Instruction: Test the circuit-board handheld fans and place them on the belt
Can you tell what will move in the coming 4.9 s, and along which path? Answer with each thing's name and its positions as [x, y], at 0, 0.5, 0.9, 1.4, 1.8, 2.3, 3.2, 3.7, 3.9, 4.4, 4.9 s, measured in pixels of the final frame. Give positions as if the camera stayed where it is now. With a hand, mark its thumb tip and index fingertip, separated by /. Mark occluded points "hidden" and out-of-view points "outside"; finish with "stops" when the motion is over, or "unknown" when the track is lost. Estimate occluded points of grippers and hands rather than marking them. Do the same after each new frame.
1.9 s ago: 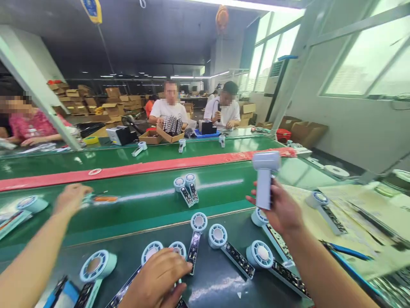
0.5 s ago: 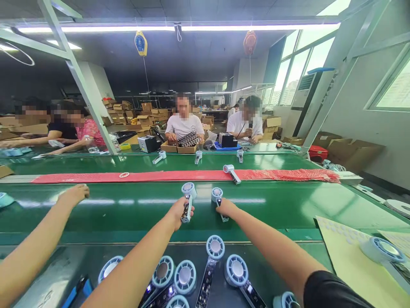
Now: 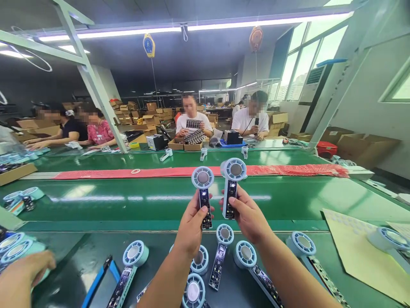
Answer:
light blue handheld fan: [232, 186] [230, 191] [230, 193] [230, 195] stops
left hand: [207, 205]/[202, 189] [212, 206]/[209, 191] [209, 207]/[207, 195] [211, 207]/[208, 195] [211, 207]/[208, 193] [211, 207]/[208, 194] [212, 207]/[209, 195] stops
right hand: [228, 199]/[225, 190] [227, 207]/[223, 192] [224, 204]/[221, 193] [225, 205]/[221, 194] [225, 204]/[221, 196] [226, 206]/[221, 194] [226, 205]/[222, 193] [228, 207]/[223, 194] [226, 206]/[223, 194] [226, 206]/[222, 195] [229, 205]/[221, 195]

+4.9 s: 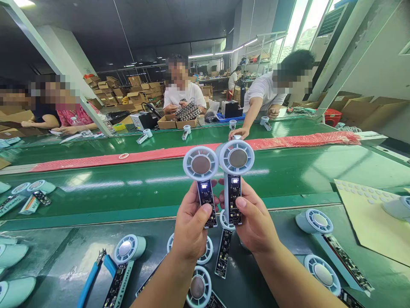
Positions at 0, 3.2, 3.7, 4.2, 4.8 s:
light blue handheld fan: [204, 182] hidden hidden [162, 237] [200, 182]
light blue handheld fan: [235, 178] hidden hidden outside [232, 185]

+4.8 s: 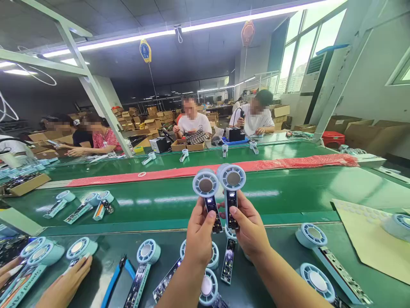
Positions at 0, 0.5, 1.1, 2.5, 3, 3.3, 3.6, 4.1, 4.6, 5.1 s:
light blue handheld fan: [209, 198] [206, 196] [216, 201] [241, 165] stops
light blue handheld fan: [231, 192] [229, 184] [234, 188] [249, 163] stops
light blue handheld fan: [174, 267] [174, 267] [174, 267] [191, 255] [195, 248] stops
light blue handheld fan: [209, 293] [209, 293] [209, 293] [209, 293] [227, 299] [248, 281] [252, 285] [252, 276] [312, 273] [281, 246]
light blue handheld fan: [229, 252] [229, 252] [229, 252] [229, 252] [229, 252] [237, 237] [240, 236] [249, 230] [314, 235] [312, 246]
light blue handheld fan: [273, 264] [273, 264] [273, 264] [273, 264] [273, 264] [273, 264] [273, 264] [273, 264] [341, 250] [340, 254]
light blue handheld fan: [322, 288] [322, 288] [322, 288] [322, 288] [322, 288] [322, 288] [322, 288] [338, 272] [373, 263] [377, 277]
light blue handheld fan: [324, 255] [324, 255] [324, 255] [324, 255] [324, 255] [324, 255] [324, 255] [324, 255] [374, 239] [379, 255]
left hand: [214, 210]/[207, 191] [209, 201]/[205, 186] [216, 213]/[209, 190] [198, 275]/[187, 254] [201, 263]/[193, 254] [204, 271]/[189, 245] [244, 305]/[232, 262] [260, 258]/[255, 236] [330, 275]/[322, 240] [281, 236]/[269, 216]
right hand: [231, 206]/[229, 187] [232, 198]/[228, 180] [216, 210]/[230, 180] [279, 300]/[255, 265] outside/[216, 280] [248, 293]/[242, 256] [276, 281]/[274, 234] [339, 282]/[330, 255] [363, 261]/[378, 248] [336, 284]/[310, 260]

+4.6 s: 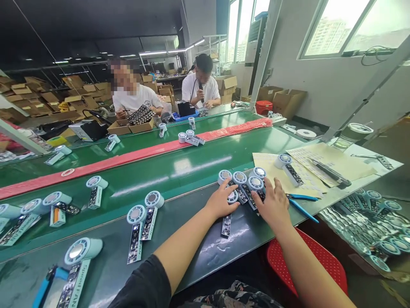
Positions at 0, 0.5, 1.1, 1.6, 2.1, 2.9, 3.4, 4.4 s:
light blue handheld fan: [136, 231] [136, 231] [135, 229] [137, 220] [160, 191] stops
light blue handheld fan: [151, 213] [151, 213] [151, 213] [157, 205] [170, 181] stops
light blue handheld fan: [229, 210] [212, 199] [222, 198] stops
light blue handheld fan: [231, 184] [230, 192] [236, 198] stops
light blue handheld fan: [261, 175] [264, 184] stops
left hand: [238, 206]/[237, 186] [212, 192]/[205, 180] [143, 244]/[139, 226] [132, 241]/[136, 232] [161, 198]/[162, 191] [159, 199]/[158, 193] stops
right hand: [254, 191]/[263, 180] [240, 210]/[229, 201] [200, 229]/[194, 217] [154, 212]/[156, 211] [168, 191]/[169, 183] stops

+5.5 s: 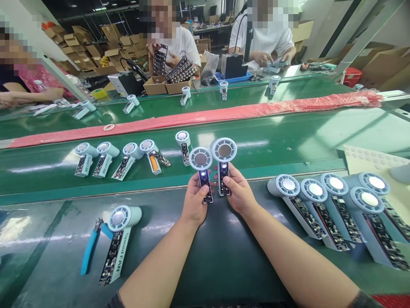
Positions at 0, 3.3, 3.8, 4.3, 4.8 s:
light blue handheld fan: [203, 171] hidden hidden [144, 240] [211, 169]
light blue handheld fan: [224, 163] hidden hidden [362, 225] [230, 166]

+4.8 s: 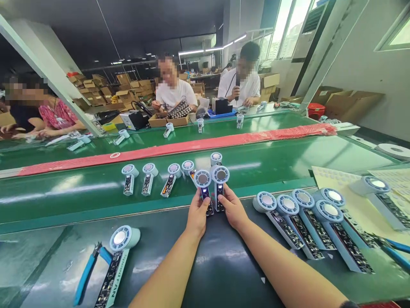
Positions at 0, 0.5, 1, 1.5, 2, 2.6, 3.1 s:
right hand: [217, 195]/[215, 181] [220, 195]/[219, 182] [221, 194]/[220, 181] [221, 194]/[221, 180] [221, 195]/[222, 181] [224, 192]/[225, 185] [225, 192]/[226, 185]

